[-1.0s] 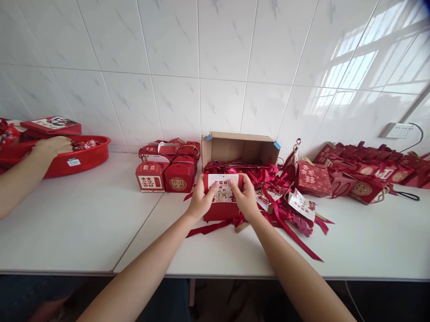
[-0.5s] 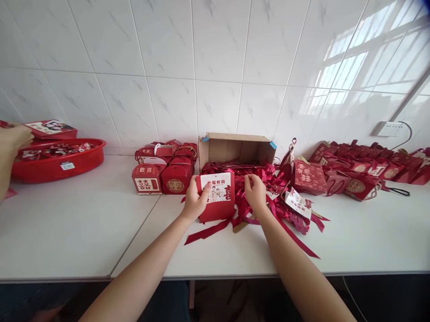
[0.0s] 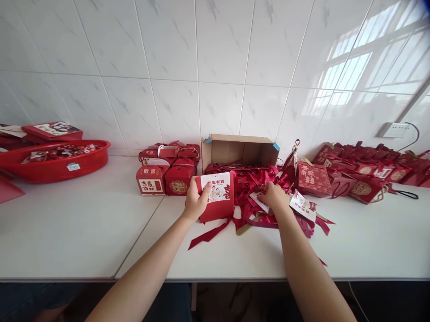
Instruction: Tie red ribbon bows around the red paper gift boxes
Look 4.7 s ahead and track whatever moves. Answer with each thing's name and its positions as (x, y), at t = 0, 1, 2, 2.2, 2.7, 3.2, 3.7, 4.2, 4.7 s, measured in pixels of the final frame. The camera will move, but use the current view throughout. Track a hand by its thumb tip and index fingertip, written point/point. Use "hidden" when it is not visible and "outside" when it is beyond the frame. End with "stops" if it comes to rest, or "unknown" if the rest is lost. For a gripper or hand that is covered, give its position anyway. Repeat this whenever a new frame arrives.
gold strap handle: hidden (248, 170) (248, 183) (249, 185) (248, 186) (235, 198) (234, 199) (234, 199) (229, 192)
left hand: (210, 183)/(205, 183) (210, 182)/(206, 182) (210, 182)/(206, 182) (211, 182)/(206, 182) (210, 182)/(206, 181) (217, 191)/(213, 188) (219, 193)/(217, 190) (219, 194)/(219, 191) (220, 196)/(220, 193)
right hand: (260, 196)/(265, 188) (249, 179)/(249, 179) (249, 177)/(251, 173) (249, 177)/(250, 176) (248, 179)/(248, 177) (233, 191)/(233, 190) (230, 191)/(230, 190) (230, 191)/(232, 190) (230, 189)/(243, 182)

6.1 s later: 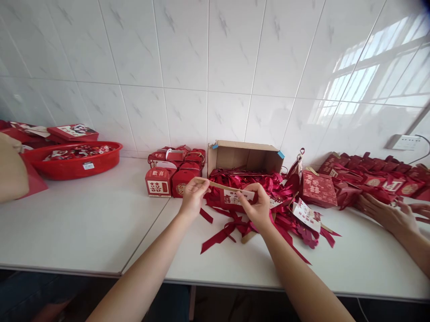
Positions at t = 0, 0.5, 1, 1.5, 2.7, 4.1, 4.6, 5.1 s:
red gift box with white printed card: (233, 200) (224, 201) (228, 202) (229, 202) (227, 202) (225, 210) (221, 218) (220, 217)
gold strap handle: (220, 186) (211, 195) (218, 201) (218, 201) (216, 200) (212, 208) (201, 221) (200, 224)
left hand: (210, 182)/(207, 184) (214, 184)/(215, 183) (223, 197)/(224, 195) (225, 196)/(227, 197) (223, 194)/(223, 201) (219, 204)/(224, 201) (222, 216)/(225, 216) (222, 218)/(226, 219)
right hand: (239, 193)/(246, 194) (225, 206)/(230, 207) (228, 205)/(232, 205) (226, 206)/(231, 207) (227, 207)/(231, 207) (231, 213)/(239, 209) (225, 224)/(234, 219) (225, 226)/(233, 220)

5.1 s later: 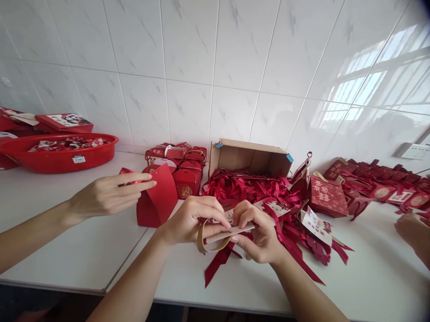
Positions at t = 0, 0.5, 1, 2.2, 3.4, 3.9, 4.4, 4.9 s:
red gift box with white printed card: (227, 229) (226, 231) (228, 219) (241, 206) (236, 206) stops
gold strap handle: (202, 237) (199, 240) (208, 215) (227, 200) (221, 200) stops
left hand: (229, 230)/(234, 232) (227, 231)/(229, 233) (222, 206)/(218, 199) (220, 200)/(219, 197) (227, 196)/(222, 195) (228, 197)/(225, 197) (227, 194)/(226, 194) (228, 195)/(230, 196)
right hand: (232, 240)/(243, 233) (230, 242)/(241, 234) (237, 221)/(246, 218) (249, 196)/(256, 199) (235, 209)/(242, 210) stops

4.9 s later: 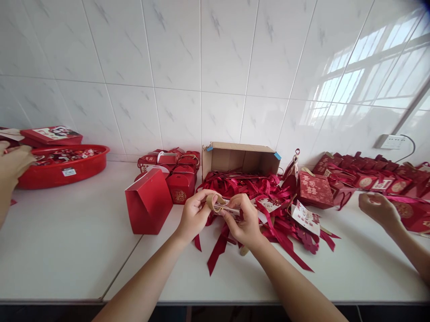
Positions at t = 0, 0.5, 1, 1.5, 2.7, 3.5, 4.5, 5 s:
red gift box with white printed card: (226, 206) (225, 207) (225, 206) (226, 206) (222, 207) (222, 206) (222, 203) (230, 192)
gold strap handle: (214, 203) (213, 204) (213, 204) (214, 204) (213, 213) (216, 214) (216, 210) (231, 170)
left hand: (218, 196)/(221, 198) (219, 197)/(220, 203) (218, 197)/(220, 204) (217, 195)/(220, 204) (221, 210)/(221, 211) (223, 210)/(207, 205) (220, 208)/(212, 197) (210, 198)/(203, 189)
right hand: (224, 211)/(231, 211) (224, 211)/(230, 211) (225, 212)/(229, 213) (224, 212)/(229, 212) (224, 211)/(224, 208) (227, 209)/(228, 211) (223, 211)/(229, 191) (234, 196)/(240, 192)

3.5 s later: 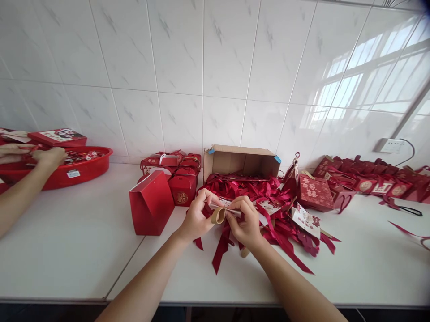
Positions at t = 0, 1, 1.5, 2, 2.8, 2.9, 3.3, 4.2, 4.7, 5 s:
red gift box with white printed card: (224, 207) (224, 205) (232, 194) (314, 183) (345, 221) stops
gold strap handle: (218, 215) (218, 211) (233, 173) (328, 187) (340, 193) stops
white printed card tag: (270, 207) (270, 207) (270, 207) (270, 207) (270, 207) (270, 207) (270, 207) (254, 205) (248, 204) (247, 203)
left hand: (225, 211)/(209, 207) (222, 210)/(214, 199) (212, 200)/(204, 191) (213, 204)/(206, 193) (212, 207)/(208, 194) (212, 207)/(209, 195) (207, 205)/(209, 200) (205, 205)/(208, 200) (215, 207)/(216, 203) (230, 226)/(234, 222)
right hand: (228, 210)/(229, 212) (224, 212)/(230, 193) (235, 198)/(241, 194) (295, 184)/(313, 186) (252, 196)/(248, 186) (246, 201)/(239, 193) (244, 207)/(238, 197) (259, 198)/(256, 187) (255, 194)/(260, 184) (248, 194)/(245, 190)

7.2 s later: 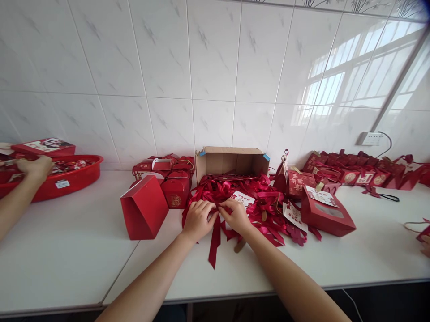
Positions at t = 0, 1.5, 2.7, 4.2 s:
left hand: (216, 211)/(216, 211) (212, 210)/(215, 213) (212, 209)/(216, 211) (222, 203)/(221, 205)
right hand: (221, 207)/(217, 208) (220, 209)/(214, 209) (225, 210)/(215, 202) (237, 237)/(231, 229)

